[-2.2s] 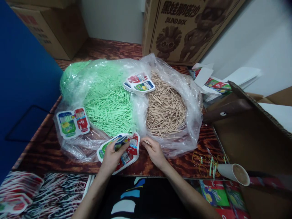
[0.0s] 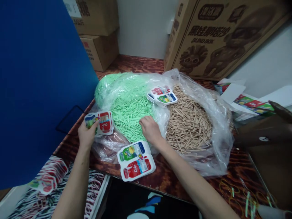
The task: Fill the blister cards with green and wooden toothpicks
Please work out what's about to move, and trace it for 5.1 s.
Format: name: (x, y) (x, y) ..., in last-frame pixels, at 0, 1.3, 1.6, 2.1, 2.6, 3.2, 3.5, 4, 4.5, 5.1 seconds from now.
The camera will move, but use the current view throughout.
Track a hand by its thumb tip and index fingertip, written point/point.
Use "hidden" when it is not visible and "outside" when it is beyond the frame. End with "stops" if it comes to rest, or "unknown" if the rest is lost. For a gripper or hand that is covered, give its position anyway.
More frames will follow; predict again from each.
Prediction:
green and red soda-print pouch: (136, 161) (136, 161) (136, 161) (136, 161) (142, 163) (143, 162) (144, 158) (143, 154) (148, 160) (162, 175)
bunch of green toothpicks: hidden (146, 113) (145, 111) (144, 118) (168, 152) (165, 163) (166, 163) (166, 162) (166, 162) (177, 139)
left hand: (99, 122)/(94, 119) (135, 117)/(133, 112) (139, 110)/(135, 101) (144, 113)/(146, 108) (132, 147)/(132, 148) (134, 147)/(130, 147) (132, 144)/(129, 146) (128, 143)/(130, 142) (133, 146)/(136, 145) (153, 156)/(155, 159)
right hand: (140, 124)/(138, 126) (141, 110)/(146, 110) (144, 110)/(146, 112) (142, 119)/(143, 120) (163, 151)/(160, 154) (162, 163)/(157, 164) (162, 162)/(157, 164) (162, 162)/(157, 164) (162, 161)/(158, 162) (177, 135)/(175, 136)

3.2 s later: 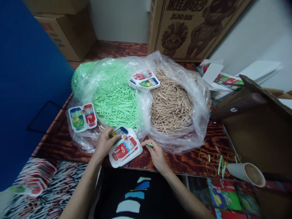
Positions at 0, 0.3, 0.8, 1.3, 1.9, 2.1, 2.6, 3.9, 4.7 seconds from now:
green and red soda-print pouch: (123, 145) (122, 141) (118, 136) (120, 140) (137, 152) (135, 151) (138, 139) (155, 147) (149, 147)
bunch of green toothpicks: (150, 144) (150, 144) (150, 143) (150, 143) (155, 118) (148, 121) (142, 130) hidden hidden
left hand: (120, 135)/(116, 136) (117, 132)/(114, 134) (111, 131)/(114, 130) (116, 133)/(119, 132) (137, 140)/(139, 142) (137, 138)/(139, 141) (136, 134)/(139, 132) (149, 147)/(151, 147) (150, 147)/(146, 152)
right hand: (147, 145)/(142, 146) (147, 144)/(142, 146) (147, 144)/(143, 146) (146, 143)/(143, 145) (155, 115)/(154, 116) (147, 117)/(146, 120) (144, 135)/(140, 131) (154, 142)/(157, 149) (166, 126)/(166, 122)

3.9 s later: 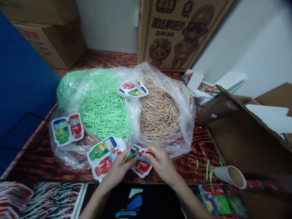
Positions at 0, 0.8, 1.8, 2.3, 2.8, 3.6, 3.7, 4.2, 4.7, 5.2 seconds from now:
green and red soda-print pouch: (139, 161) (135, 161) (139, 150) (135, 148) (135, 146) (139, 124) (140, 124) (122, 145) (115, 146) (119, 145)
bunch of wooden toothpicks: hidden hidden hidden hidden (160, 120) (150, 139) (151, 138) (142, 150) (157, 129) (153, 131)
left hand: (138, 158)/(140, 158) (138, 158)/(135, 163) (143, 148)/(140, 153) (140, 146)/(138, 150) (139, 146)/(136, 149) (147, 124)/(148, 121) (148, 124)/(149, 122) (128, 146)/(129, 142) (121, 145)/(121, 138) (125, 145)/(124, 140)
right hand: (142, 153)/(145, 159) (155, 134)/(155, 130) (153, 133)/(156, 129) (158, 128)/(157, 130) (159, 118)/(162, 121) (147, 135)/(145, 138) (148, 136)/(147, 139) (140, 149)/(140, 152) (155, 126)/(154, 129) (156, 134)/(153, 135)

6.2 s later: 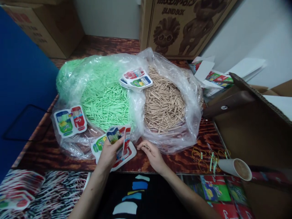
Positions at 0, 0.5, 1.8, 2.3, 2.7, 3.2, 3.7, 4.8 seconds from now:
green and red soda-print pouch: (119, 139) (118, 139) (128, 142) (136, 144) (136, 141) (129, 140) (68, 121) (68, 121)
bunch of wooden toothpicks: (146, 147) (149, 144) (151, 140) (149, 123) (137, 131) hidden hidden hidden
left hand: (126, 137)/(126, 134) (124, 138)/(122, 135) (132, 143)/(131, 143) (138, 143)/(137, 142) (136, 141)/(136, 139) (130, 137)/(131, 137) (67, 120)/(61, 119) (74, 123)/(60, 116)
right hand: (142, 147)/(139, 150) (143, 144)/(140, 148) (146, 139)/(143, 143) (151, 115)/(149, 118) (140, 132)/(137, 128) (138, 136)/(132, 136) (126, 118)/(124, 121) (117, 98)/(117, 102)

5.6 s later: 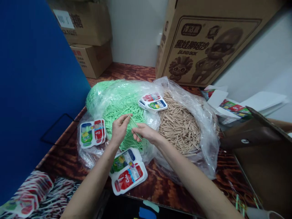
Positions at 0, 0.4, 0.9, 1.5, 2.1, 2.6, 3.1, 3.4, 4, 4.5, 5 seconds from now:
green and red soda-print pouch: (127, 171) (127, 171) (132, 170) (128, 169) (125, 163) (134, 171) (146, 183) (140, 187) (141, 176) (147, 166) (153, 165)
bunch of green toothpicks: (135, 127) (138, 144) (156, 168) (156, 169) (157, 168) (156, 167) (161, 145) (139, 134) (146, 141) (144, 148) hidden
left hand: (130, 117)/(132, 115) (138, 130)/(140, 124) (127, 155)/(128, 156) (125, 154)/(121, 155) (119, 151)/(119, 151) (125, 155)/(126, 155) (139, 162)/(142, 164) (135, 164)/(136, 167) (135, 158)/(136, 158) (136, 153)/(137, 152) (142, 154)/(141, 152)
right hand: (130, 129)/(133, 133) (135, 144)/(136, 148) (152, 167)/(149, 171) (152, 168)/(148, 171) (152, 167)/(148, 170) (152, 167)/(148, 170) (156, 146)/(153, 145) (137, 133)/(138, 136) (146, 133)/(144, 136) (147, 155)/(142, 144) (150, 159)/(143, 153)

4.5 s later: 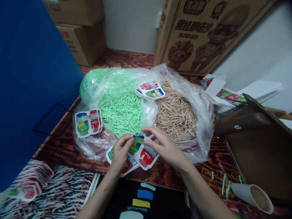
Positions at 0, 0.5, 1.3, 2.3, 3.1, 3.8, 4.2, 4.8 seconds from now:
green and red soda-print pouch: (144, 150) (148, 150) (145, 145) (158, 166) (168, 165) (167, 166) (167, 165) (167, 163)
left hand: (133, 140)/(134, 139) (139, 141)/(138, 139) (145, 148)/(144, 149) (155, 162)/(160, 166) (159, 162)/(166, 164) stops
right hand: (143, 141)/(139, 131) (147, 145)/(140, 139) (154, 143)/(156, 149) (182, 148)/(179, 147) (172, 143)/(169, 141) (167, 138)/(165, 134) (165, 136)/(163, 133) (171, 121)/(170, 124)

